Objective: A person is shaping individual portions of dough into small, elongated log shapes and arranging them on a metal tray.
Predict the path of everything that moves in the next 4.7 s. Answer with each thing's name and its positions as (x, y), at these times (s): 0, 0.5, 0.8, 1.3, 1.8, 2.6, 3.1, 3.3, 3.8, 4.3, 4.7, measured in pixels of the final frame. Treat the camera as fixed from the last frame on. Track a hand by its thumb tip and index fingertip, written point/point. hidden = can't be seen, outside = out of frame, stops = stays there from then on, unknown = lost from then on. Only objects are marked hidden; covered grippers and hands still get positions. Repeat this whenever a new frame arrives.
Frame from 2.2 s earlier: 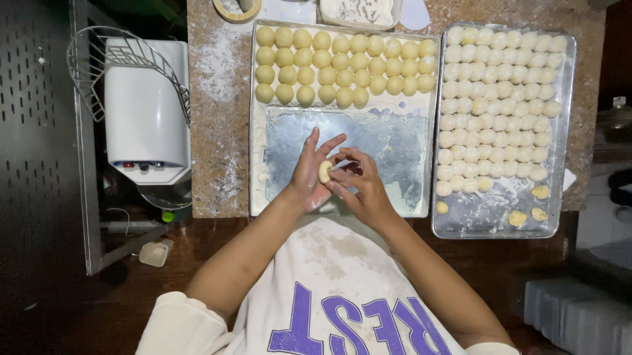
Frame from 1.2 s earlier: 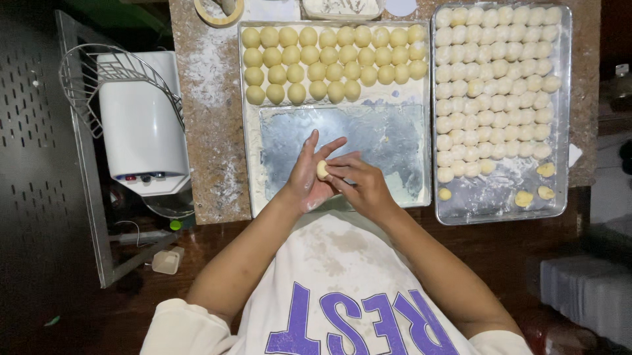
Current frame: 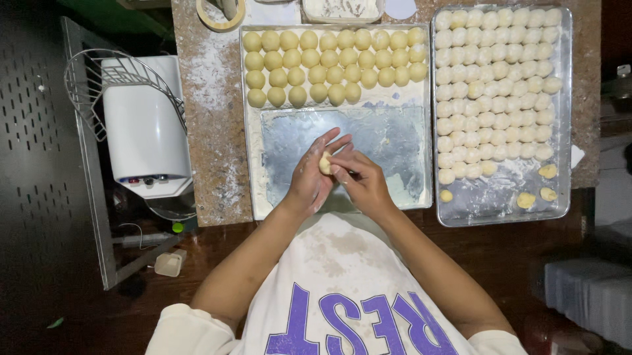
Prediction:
small yellow dough ball: (325, 164) (346, 161) (347, 169) (344, 167) (347, 168) (352, 170) (354, 166) (352, 165) (356, 163) (347, 154) (342, 149)
left hand: (320, 140)/(335, 130) (350, 177)/(343, 153) (352, 181)/(348, 158) (354, 176)/(347, 157) (343, 168)/(343, 156) (354, 180)/(352, 153) (357, 181)/(350, 153) (358, 176)/(352, 156) (364, 171)/(360, 156) (351, 155)/(351, 143) (342, 156)/(347, 150)
right hand: (334, 167)/(329, 157) (350, 163)/(350, 159) (351, 180)/(351, 167) (352, 177)/(351, 161) (359, 170)/(358, 163) (361, 174)/(363, 167) (363, 171)/(361, 167) (367, 166)/(356, 166) (369, 174)/(368, 153) (398, 157)/(406, 147) (398, 155)/(406, 145)

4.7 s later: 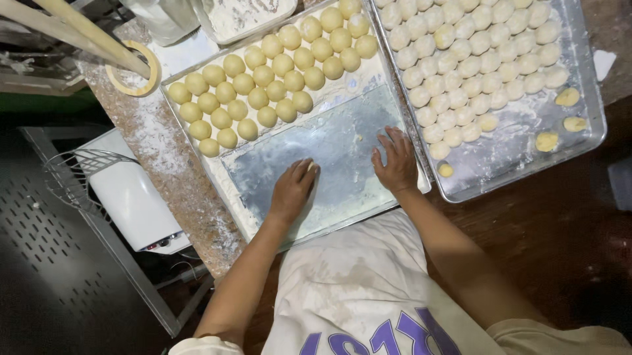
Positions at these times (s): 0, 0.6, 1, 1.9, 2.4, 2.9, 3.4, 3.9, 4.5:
small yellow dough ball: (311, 167) hidden hidden hidden hidden hidden hidden hidden (270, 193)
left hand: (315, 174)/(317, 165) (300, 175)/(303, 166) (294, 174)/(294, 165) (294, 192)/(293, 186) (292, 182)/(292, 177) (275, 175)/(273, 170) (267, 195)/(263, 193) (275, 188)/(277, 182) (272, 193)/(265, 186)

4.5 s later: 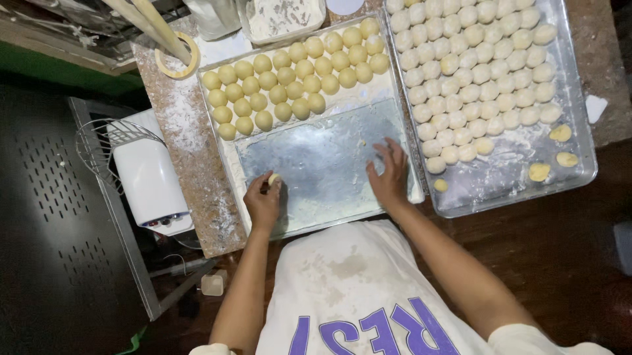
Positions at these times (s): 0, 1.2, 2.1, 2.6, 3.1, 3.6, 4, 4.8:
small yellow dough ball: (274, 179) (344, 159) (345, 158) (340, 130) (338, 143) (463, 180) (458, 184) (456, 181)
left hand: (276, 180)/(270, 173) (331, 143)/(338, 132) (354, 169)/(342, 148) (338, 142)/(333, 128) (342, 152)/(337, 135) (359, 162)/(352, 140) (344, 178)/(337, 158) (347, 181)/(342, 159)
right hand: (370, 163)/(375, 148) (350, 158)/(352, 144) (353, 155)/(355, 136) (337, 138)/(335, 128) (333, 155)/(335, 133) (458, 184)/(473, 173) (453, 195)/(455, 175) (462, 194)/(465, 171)

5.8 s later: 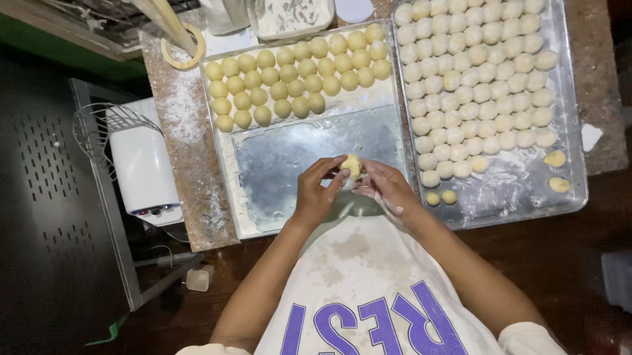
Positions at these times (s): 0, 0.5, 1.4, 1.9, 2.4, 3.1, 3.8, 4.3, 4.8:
lumpy yellow dough piece: (351, 166) (319, 180) (327, 185) (320, 182) (317, 181) (319, 190) (318, 200) (319, 206) (322, 209)
left hand: (347, 172)/(345, 157) (305, 157)/(327, 141) (320, 151)/(336, 131) (292, 153)/(315, 128) (288, 149)/(321, 132) (296, 156)/(336, 146) (290, 157)/(332, 150) (277, 169)/(316, 145) (289, 163)/(332, 151)
right hand: (368, 166)/(357, 164) (325, 199)/(322, 179) (331, 182)/(331, 176) (320, 200)/(328, 193) (323, 192)/(323, 185) (324, 199)/(323, 186) (320, 204)/(318, 198) (324, 201)/(323, 196) (330, 221)/(323, 220)

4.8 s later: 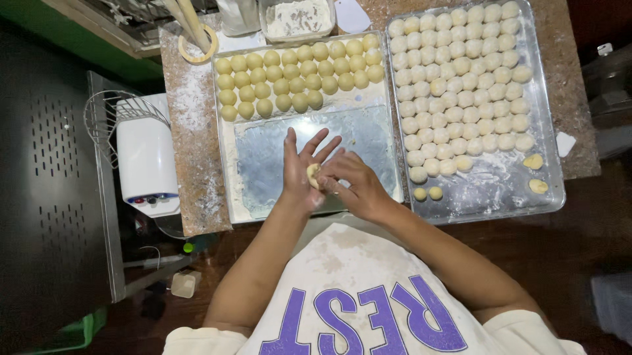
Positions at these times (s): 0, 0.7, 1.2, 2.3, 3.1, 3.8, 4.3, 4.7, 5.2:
lumpy yellow dough piece: (314, 176) (311, 176) (319, 182) (308, 176) (304, 155) (315, 166) (328, 174) (326, 181) (320, 171)
left hand: (286, 129)/(326, 128) (287, 131)/(327, 136) (295, 141)/(331, 144) (282, 136)/(317, 137) (285, 125)/(312, 120) (344, 159)/(338, 145) (360, 181)/(353, 169) (357, 184)/(340, 136) (351, 166)/(343, 163)
right hand: (320, 180)/(313, 180) (316, 185)/(308, 175) (324, 189)/(316, 181) (312, 188)/(310, 170) (310, 156)/(304, 149) (332, 162)/(332, 149) (333, 162)/(327, 160) (356, 183)/(342, 154) (336, 170)/(331, 154)

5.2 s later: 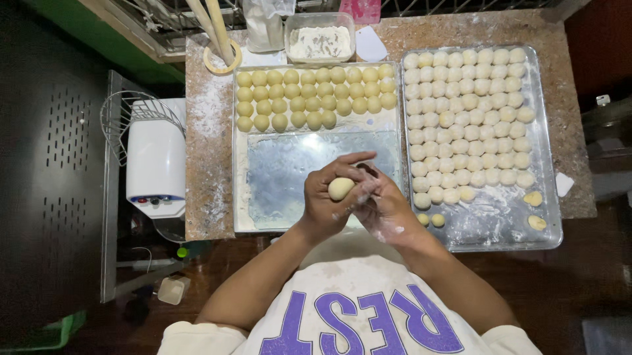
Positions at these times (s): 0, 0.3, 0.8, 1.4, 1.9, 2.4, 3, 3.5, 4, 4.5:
lumpy yellow dough piece: (341, 188) (346, 191) (347, 186) (332, 177) (338, 177) (326, 181) (316, 184) stops
left hand: (372, 187)/(364, 183) (385, 209)/(374, 161) (384, 207)/(367, 151) (357, 167)/(357, 167) (329, 149)/(353, 132) (310, 143)/(343, 136) (296, 142)/(336, 146) (291, 143)/(329, 139) (297, 146)/(333, 147) (294, 142)/(332, 143)
right hand: (355, 189)/(350, 173) (352, 190)/(355, 182) (354, 192)/(356, 181) (349, 188)/(349, 182) (345, 183)/(348, 172) (333, 189)/(326, 183) (325, 187)/(318, 188) (320, 193)/(315, 188) stops

